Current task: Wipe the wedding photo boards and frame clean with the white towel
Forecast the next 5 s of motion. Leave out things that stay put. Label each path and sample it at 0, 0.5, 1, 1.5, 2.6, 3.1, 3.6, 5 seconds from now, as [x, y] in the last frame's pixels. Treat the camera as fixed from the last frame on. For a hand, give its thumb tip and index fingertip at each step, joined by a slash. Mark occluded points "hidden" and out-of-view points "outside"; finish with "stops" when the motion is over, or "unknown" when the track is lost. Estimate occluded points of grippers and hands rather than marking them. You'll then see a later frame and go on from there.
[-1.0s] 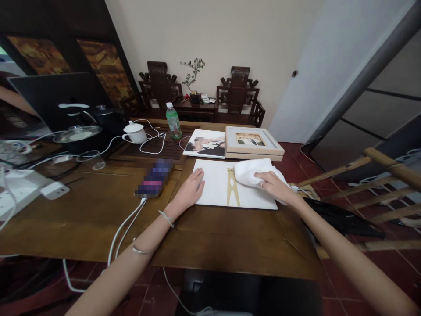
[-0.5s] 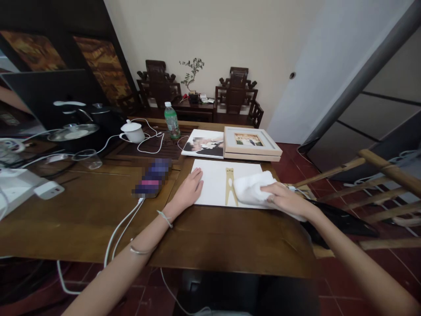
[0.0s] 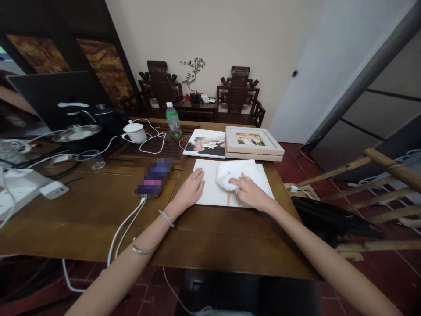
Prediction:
white towel: [237, 174] [233, 191] [235, 174] [228, 191] [227, 170] [219, 187] [227, 167] [265, 191]
left hand: [204, 181]/[207, 173] [205, 181]/[206, 173] [205, 181]/[207, 171] [204, 180]/[207, 172] [203, 181]/[207, 172] [196, 168]/[201, 163] [203, 179]/[207, 172] [204, 181]/[209, 174]
right hand: [239, 190]/[228, 192] [243, 208]/[233, 213] [230, 191]/[220, 187] [230, 208]/[220, 210] [224, 178]/[216, 180] [218, 203]/[210, 210] [220, 166]/[215, 170] [264, 211]/[257, 208]

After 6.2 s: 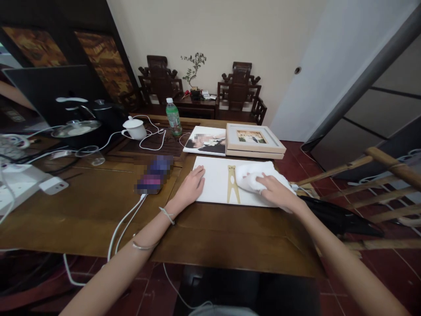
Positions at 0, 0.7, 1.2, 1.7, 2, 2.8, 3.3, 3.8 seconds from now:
white towel: [260, 177] [261, 192] [254, 174] [237, 179] [234, 188] [232, 196] [222, 170] [230, 177]
left hand: [205, 178]/[209, 171] [204, 178]/[208, 172] [205, 178]/[209, 171] [205, 178]/[208, 171] [205, 178]/[209, 171] [203, 178]/[208, 170] [198, 166]/[203, 160] [204, 173]/[206, 166]
right hand: [264, 191]/[253, 187] [266, 212]/[250, 208] [254, 179]/[246, 179] [233, 198]/[220, 194] [238, 209]/[223, 206] [232, 219]/[218, 220] [213, 184]/[203, 180] [231, 190]/[223, 190]

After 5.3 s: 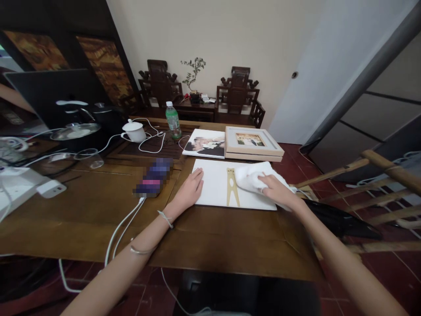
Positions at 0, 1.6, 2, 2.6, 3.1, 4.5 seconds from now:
white towel: [260, 178] [261, 179] [264, 196] [236, 185] [233, 174] [219, 192]
left hand: [203, 181]/[206, 173] [203, 181]/[207, 173] [203, 181]/[207, 173] [203, 181]/[207, 173] [203, 181]/[206, 173] [195, 169]/[202, 164]
right hand: [263, 189]/[255, 186] [264, 193]/[257, 193] [275, 208]/[267, 206] [236, 202]/[223, 199] [233, 186]/[222, 185] [219, 213]/[208, 216]

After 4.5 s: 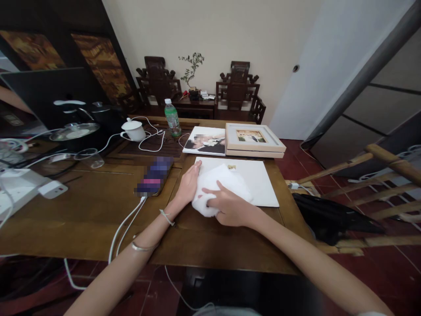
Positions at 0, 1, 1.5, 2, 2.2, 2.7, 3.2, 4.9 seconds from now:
white towel: [220, 190] [235, 162] [271, 195] [260, 166] [259, 170] [275, 187] [258, 186] [272, 195]
dark wedding photo board with white back: [234, 182] [234, 182] [234, 182] [234, 182] [234, 182] [234, 181] [233, 176] [196, 194]
left hand: [196, 166]/[202, 162] [206, 180]/[207, 171] [206, 180]/[208, 171] [206, 180]/[207, 171] [204, 180]/[203, 170] [201, 174]/[196, 165] [185, 151]/[184, 136] [184, 227]/[178, 226]
right hand: [221, 211]/[210, 214] [231, 160]/[227, 160] [282, 212]/[274, 214] [258, 175]/[254, 177] [259, 184]/[251, 184] [274, 205]/[260, 198] [250, 210]/[251, 216] [244, 165]/[238, 167]

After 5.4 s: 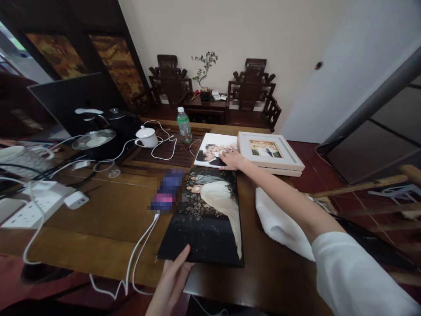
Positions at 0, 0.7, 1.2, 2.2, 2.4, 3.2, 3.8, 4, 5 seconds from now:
dark wedding photo board with white back: [207, 212] [204, 202] [209, 181] [213, 169] stops
white wedding photo board with couple close-up: [218, 150] [216, 145] [216, 137] [216, 149] stops
wooden frame with golden-toned wedding photo: [266, 149] [266, 149] [266, 149] [266, 149] [266, 149] [266, 149] [266, 149] [266, 150] [273, 142]
left hand: [190, 242]/[183, 227] [198, 239]/[184, 222] [201, 205]/[193, 197] [211, 167]/[212, 165] [210, 159]/[213, 160] [215, 158]/[209, 164] [215, 161]/[212, 164] [216, 162]/[214, 171] [249, 149]/[245, 150]
right hand: [220, 168]/[220, 155] [225, 154]/[218, 149] [227, 146]/[220, 141] [222, 163]/[214, 155] [227, 165]/[214, 156] [294, 162]/[296, 156] [288, 161]/[289, 163] [288, 161]/[290, 163] [300, 151]/[303, 153]

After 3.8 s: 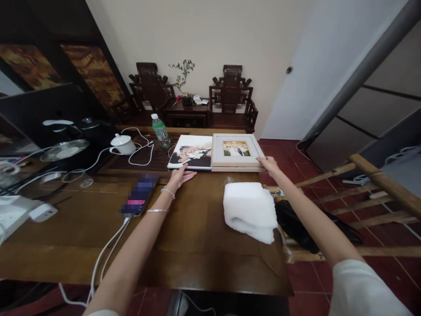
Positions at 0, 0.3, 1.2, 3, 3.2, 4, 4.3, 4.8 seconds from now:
white towel: [250, 210] [250, 210] [250, 210] [282, 199] [269, 196] [235, 190] [235, 187] [207, 174]
wooden frame with golden-toned wedding photo: [237, 149] [236, 149] [239, 141] [202, 212] [205, 210] [212, 208] stops
left hand: [189, 163]/[188, 166] [189, 163]/[189, 173] [219, 150]/[216, 150] [169, 211]/[174, 210] [172, 210]/[177, 210] [186, 210]/[183, 205] [186, 205]/[196, 190] [186, 204]/[198, 194]
right hand: [257, 158]/[259, 160] [257, 158]/[260, 159] [263, 148]/[267, 149] [280, 177]/[287, 185] unknown

